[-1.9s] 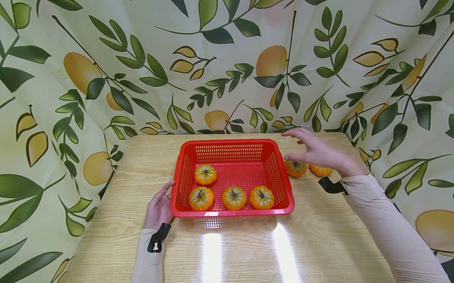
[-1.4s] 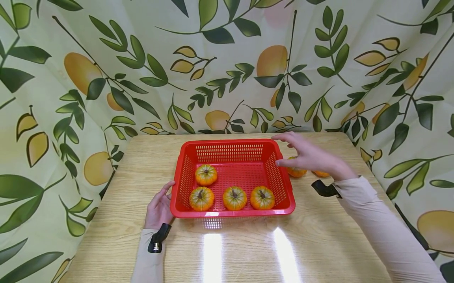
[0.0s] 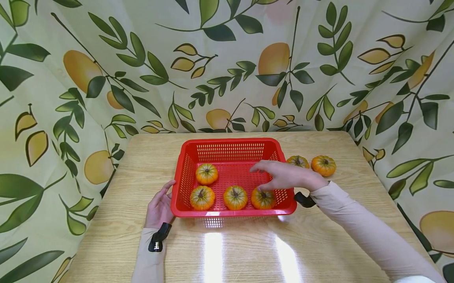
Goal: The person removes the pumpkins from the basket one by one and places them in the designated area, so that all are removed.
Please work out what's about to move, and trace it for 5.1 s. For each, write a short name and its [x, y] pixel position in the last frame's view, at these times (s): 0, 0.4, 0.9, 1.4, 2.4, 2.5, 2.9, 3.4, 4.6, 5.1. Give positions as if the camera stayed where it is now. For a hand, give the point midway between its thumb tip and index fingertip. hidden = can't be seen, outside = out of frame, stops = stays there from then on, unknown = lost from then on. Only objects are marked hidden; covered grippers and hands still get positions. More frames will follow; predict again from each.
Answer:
small orange pumpkin: [263, 198] [263, 198] [263, 198] [263, 198] [261, 198] [260, 197] [258, 194] [259, 187] [269, 177] [275, 170]
right hand: [257, 183] [258, 189] [262, 199] [265, 201] [268, 198] [268, 198] [266, 194] [267, 186] [275, 173] [284, 167]

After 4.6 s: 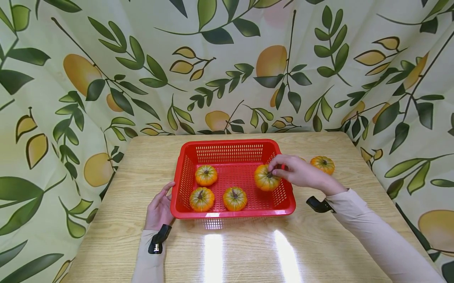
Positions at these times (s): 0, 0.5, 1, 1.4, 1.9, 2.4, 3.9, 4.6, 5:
small orange pumpkin: [267, 178] [273, 171] [281, 165] [289, 161] [303, 153] [314, 148] [349, 145] [352, 152] [354, 154]
right hand: [274, 174] [282, 168] [292, 159] [301, 152] [315, 143] [327, 138] [366, 138] [370, 145] [372, 148]

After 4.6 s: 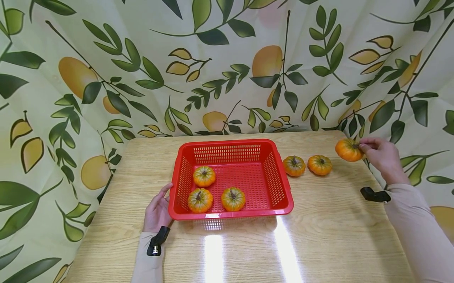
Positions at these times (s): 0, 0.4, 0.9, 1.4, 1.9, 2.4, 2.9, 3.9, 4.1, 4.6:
small orange pumpkin: [349, 150] [350, 153] [352, 156] [349, 160] [347, 162] [345, 164] stops
right hand: [367, 143] [368, 146] [369, 150] [366, 154] [364, 158] [361, 159] [361, 161] [367, 152] [364, 145] [351, 131]

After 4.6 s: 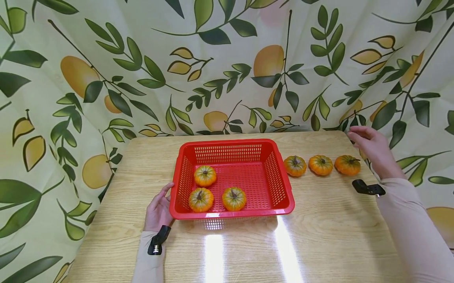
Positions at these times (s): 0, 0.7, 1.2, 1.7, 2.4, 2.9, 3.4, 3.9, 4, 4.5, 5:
right hand: [352, 131] [326, 118] [302, 116] [280, 117] [255, 128] [241, 140] [229, 152] [223, 165] [223, 167] [223, 174] [226, 186]

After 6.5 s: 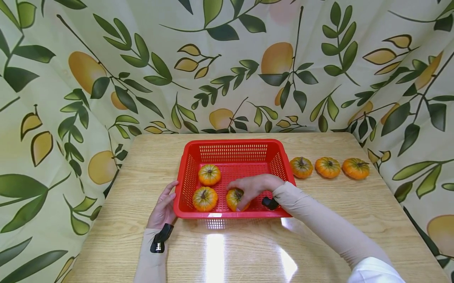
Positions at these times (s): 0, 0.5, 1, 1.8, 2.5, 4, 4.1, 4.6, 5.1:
small orange pumpkin: [238, 200] [238, 200] [238, 199] [238, 195] [238, 187] [251, 176] [253, 176] [260, 172] [270, 169]
right hand: [233, 202] [234, 203] [234, 202] [234, 197] [235, 188] [246, 176] [248, 176] [256, 172] [265, 169]

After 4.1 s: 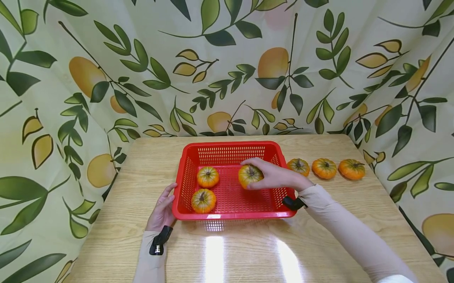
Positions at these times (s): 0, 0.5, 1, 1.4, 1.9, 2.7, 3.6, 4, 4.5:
small orange pumpkin: [250, 177] [258, 173] [267, 170] [276, 169] [293, 170] [306, 177] [310, 183] [309, 186] [308, 191]
right hand: [246, 177] [253, 173] [262, 170] [272, 168] [289, 168] [303, 174] [307, 180] [307, 182] [307, 187]

